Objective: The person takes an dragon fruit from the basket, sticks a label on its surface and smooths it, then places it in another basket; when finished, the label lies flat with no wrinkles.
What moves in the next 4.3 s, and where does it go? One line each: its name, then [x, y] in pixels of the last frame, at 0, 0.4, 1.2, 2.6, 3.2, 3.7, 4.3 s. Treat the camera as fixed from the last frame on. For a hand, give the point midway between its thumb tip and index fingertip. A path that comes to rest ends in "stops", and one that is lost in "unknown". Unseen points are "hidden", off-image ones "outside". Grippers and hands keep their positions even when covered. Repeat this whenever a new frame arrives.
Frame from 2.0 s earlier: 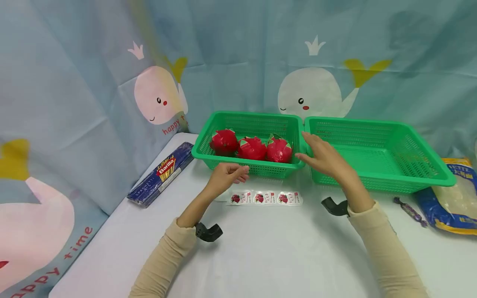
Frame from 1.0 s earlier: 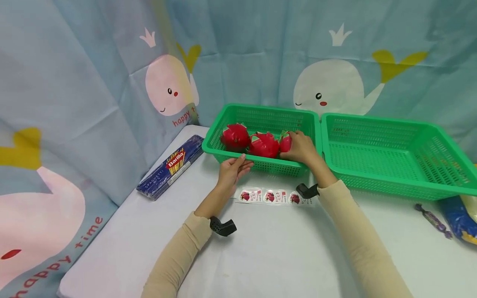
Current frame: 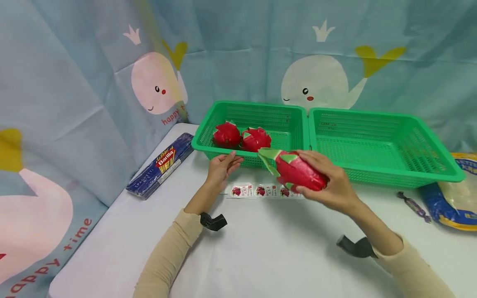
red dragon fruit: [298, 171] [280, 220] stops
white label backing strip: [259, 191] [259, 191] [259, 191] [272, 184] [278, 188] [285, 191] [285, 191]
dragon fruit label sticker: [241, 191] [241, 191] [241, 191] [284, 184] [291, 180] [291, 187] [295, 219]
left hand: [231, 153] [231, 152] [242, 174] [270, 176] [259, 179] [279, 183] [276, 221]
right hand: [294, 173] [276, 231] [281, 184] [277, 177] [285, 176] [285, 179] [293, 209]

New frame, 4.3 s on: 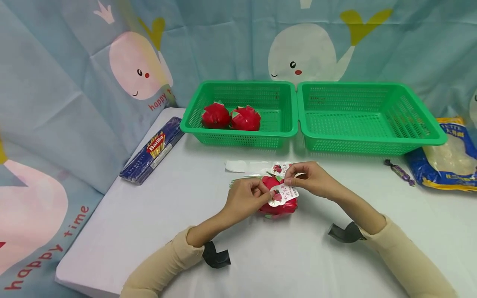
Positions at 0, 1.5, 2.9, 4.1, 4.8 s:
red dragon fruit: [274, 197] [274, 192] [270, 196] [380, 105] [384, 127]
dragon fruit label sticker: [283, 195] [280, 189] [277, 195] [385, 115] [388, 128]
left hand: [266, 198] [269, 200] [242, 153] [224, 135] [224, 135]
right hand: [282, 185] [285, 198] [260, 191] [379, 90] [385, 115]

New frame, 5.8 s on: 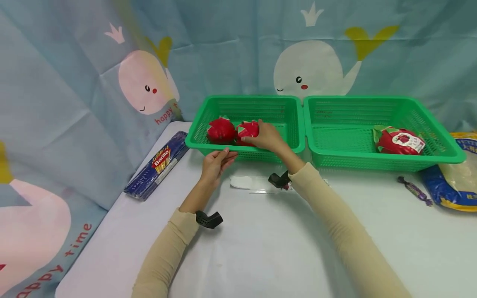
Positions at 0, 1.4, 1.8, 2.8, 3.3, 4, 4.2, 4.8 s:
red dragon fruit: [249, 132] [283, 166] [285, 209] [288, 203] stops
white label backing strip: [268, 183] [268, 183] [268, 183] [268, 183] [279, 175] [277, 167] stops
dragon fruit label sticker: [289, 184] [289, 184] [289, 184] [290, 180] [291, 178] [292, 168] stops
left hand: [224, 149] [222, 149] [225, 151] [264, 174] [270, 172] [271, 159] stops
right hand: [247, 128] [283, 163] [281, 211] [294, 180] [295, 178] [288, 166] [288, 163] [291, 162]

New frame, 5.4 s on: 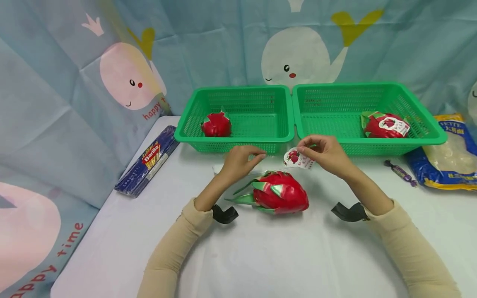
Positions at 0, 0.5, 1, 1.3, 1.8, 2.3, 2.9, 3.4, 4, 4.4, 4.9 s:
dragon fruit label sticker: [298, 158] [295, 169] [300, 188] [296, 189] [289, 191] [288, 192] [282, 183] [284, 187] [281, 184] [283, 197] [281, 200]
left hand: [262, 156] [283, 168] [285, 191] [280, 192] [284, 192] [282, 199] [282, 197] [282, 198] [277, 194] [275, 206] [271, 209]
right hand: [294, 151] [298, 165] [301, 179] [294, 180] [289, 186] [288, 191] [282, 189] [283, 190] [286, 196] [289, 187] [377, 140]

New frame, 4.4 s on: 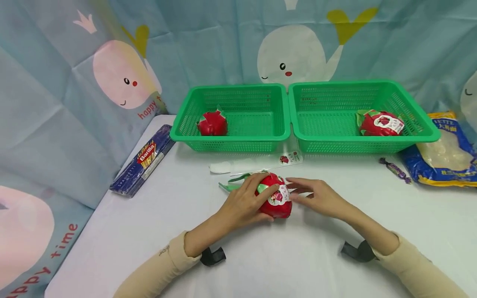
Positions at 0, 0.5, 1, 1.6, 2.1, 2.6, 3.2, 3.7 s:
red dragon fruit: [269, 195] [268, 198] [268, 197] [295, 151] [354, 112] [354, 125] [353, 125] [347, 124]
dragon fruit label sticker: [279, 195] [277, 199] [276, 199] [302, 151] [361, 109] [360, 123] stops
left hand: [272, 204] [267, 207] [264, 204] [291, 156] [350, 113] [348, 126] [344, 121] [309, 112]
right hand: [285, 185] [372, 138] [379, 137] [378, 138] [379, 139] [378, 140] [378, 139] [372, 138]

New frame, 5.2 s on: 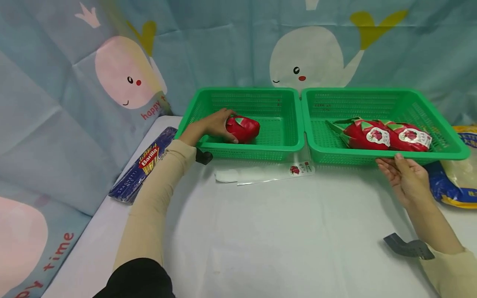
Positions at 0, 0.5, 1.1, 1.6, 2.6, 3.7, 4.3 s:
red dragon fruit: [241, 129] [245, 133] [246, 131] [255, 140] [287, 217] stops
dragon fruit label sticker: [300, 169] [300, 169] [300, 169] [300, 169] [300, 169] [302, 183] [302, 184]
left hand: [232, 127] [233, 126] [236, 128] [247, 144] [277, 215] [268, 172] [266, 170]
right hand: [392, 155] [392, 155] [393, 156] [393, 156] [342, 170] [297, 180] [291, 181]

